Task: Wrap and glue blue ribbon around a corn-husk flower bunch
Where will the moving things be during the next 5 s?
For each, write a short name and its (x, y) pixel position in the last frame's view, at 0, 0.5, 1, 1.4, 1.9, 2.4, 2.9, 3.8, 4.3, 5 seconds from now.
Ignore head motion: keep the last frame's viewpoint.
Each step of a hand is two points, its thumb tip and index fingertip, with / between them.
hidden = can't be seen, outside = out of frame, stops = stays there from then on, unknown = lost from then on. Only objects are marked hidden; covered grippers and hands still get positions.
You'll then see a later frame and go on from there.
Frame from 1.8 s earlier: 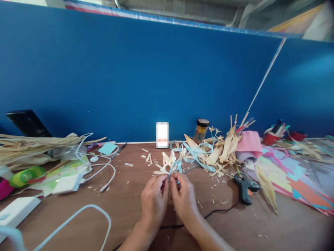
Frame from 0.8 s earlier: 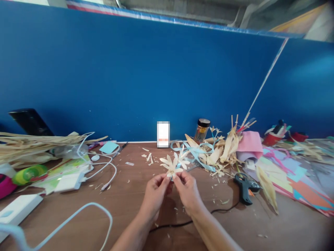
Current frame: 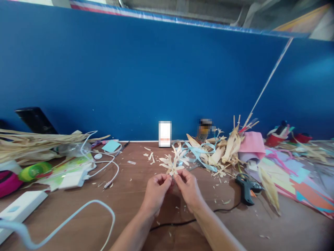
light blue ribbon: (188, 156) (187, 157) (187, 157) (188, 156) (187, 155) (183, 156) (185, 156) (181, 154) stops

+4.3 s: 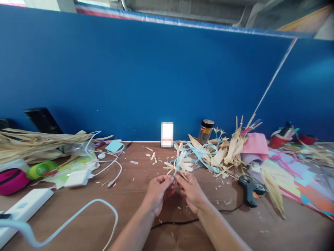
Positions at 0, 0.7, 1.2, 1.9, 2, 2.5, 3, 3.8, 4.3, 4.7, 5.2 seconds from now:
corn-husk flower bunch: (178, 163) (176, 164) (177, 167) (181, 164) (182, 163) (179, 164) (175, 166) (171, 165) (172, 166) (170, 166) (168, 168)
light blue ribbon: (183, 154) (184, 153) (188, 155) (189, 154) (190, 154) (186, 154) (187, 159) stops
left hand: (175, 177)/(174, 181) (174, 176)/(173, 182) (171, 179)/(171, 181) (177, 184)/(180, 184) (178, 185)/(181, 184) (173, 176)/(174, 173) (175, 177)/(177, 175) (174, 176)/(175, 178) stops

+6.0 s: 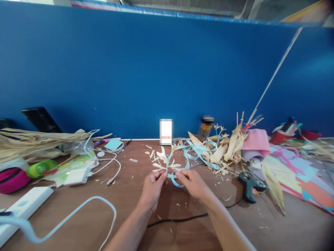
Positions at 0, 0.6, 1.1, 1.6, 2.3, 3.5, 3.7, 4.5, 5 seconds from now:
left hand: (169, 172)/(172, 171) (169, 173)/(171, 169) (169, 172)/(171, 169) (170, 173)/(173, 171) (172, 175)/(172, 176) (172, 175)/(171, 181) (173, 176)/(171, 181) (173, 176)/(174, 175) (173, 176)/(174, 176)
right hand: (177, 174)/(177, 181) (175, 174)/(168, 172) (175, 175)/(171, 179) (173, 179)/(172, 180) (175, 179)/(173, 179) (171, 180)/(170, 182) (172, 180)/(170, 182) (173, 176)/(174, 180) (175, 177)/(177, 178)

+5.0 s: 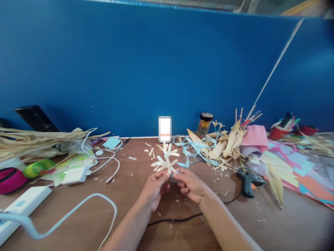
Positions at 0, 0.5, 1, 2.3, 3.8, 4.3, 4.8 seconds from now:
corn-husk flower bunch: (166, 161) (167, 161) (165, 162) (159, 159) (171, 162) stops
light blue ribbon: (187, 161) (187, 161) (187, 161) (183, 163) (197, 166) stops
left hand: (172, 173)/(173, 173) (172, 173)/(172, 171) (172, 173)/(172, 173) (168, 170)/(167, 169) (175, 175)/(174, 176) (173, 174)/(170, 171) (174, 175)/(170, 171)
right hand: (174, 174)/(176, 175) (173, 173)/(175, 175) (173, 171)/(176, 175) (198, 161)/(194, 159) (173, 178)/(170, 178) (173, 178)/(173, 179) (173, 178)/(176, 178)

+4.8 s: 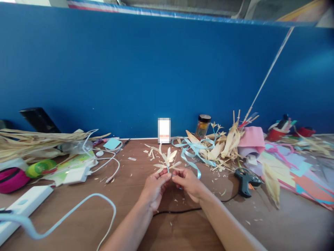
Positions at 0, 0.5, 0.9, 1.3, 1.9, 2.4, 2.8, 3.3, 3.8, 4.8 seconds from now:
corn-husk flower bunch: (168, 161) (168, 162) (164, 164) (164, 165) (174, 158) (177, 157) (177, 157) (176, 158) stops
left hand: (172, 175)/(169, 171) (172, 176)/(171, 172) (171, 175)/(167, 175) (172, 176)/(169, 176) (173, 174)/(173, 176) (175, 177)/(171, 174) (173, 176)/(172, 175) (174, 175)/(172, 181) stops
right hand: (171, 177)/(175, 178) (172, 179)/(174, 180) (171, 178)/(174, 180) (170, 179)/(172, 183) (174, 171)/(176, 175) (174, 173)/(176, 175) stops

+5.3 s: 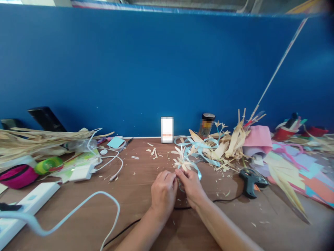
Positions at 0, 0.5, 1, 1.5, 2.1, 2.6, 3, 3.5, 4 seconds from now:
corn-husk flower bunch: (183, 160) (180, 158) (178, 158) (181, 157) (179, 155) (178, 155) (176, 156) (175, 159) (176, 156)
light blue ribbon: (196, 167) (197, 168) (196, 167) (195, 167) (196, 167) (195, 167) (192, 166) (186, 164) (186, 162)
left hand: (176, 177)/(180, 178) (178, 173)/(177, 177) (174, 173)/(174, 176) (174, 176)/(176, 180) (177, 172)/(179, 178) (176, 173)/(177, 176) (178, 173)/(178, 171) stops

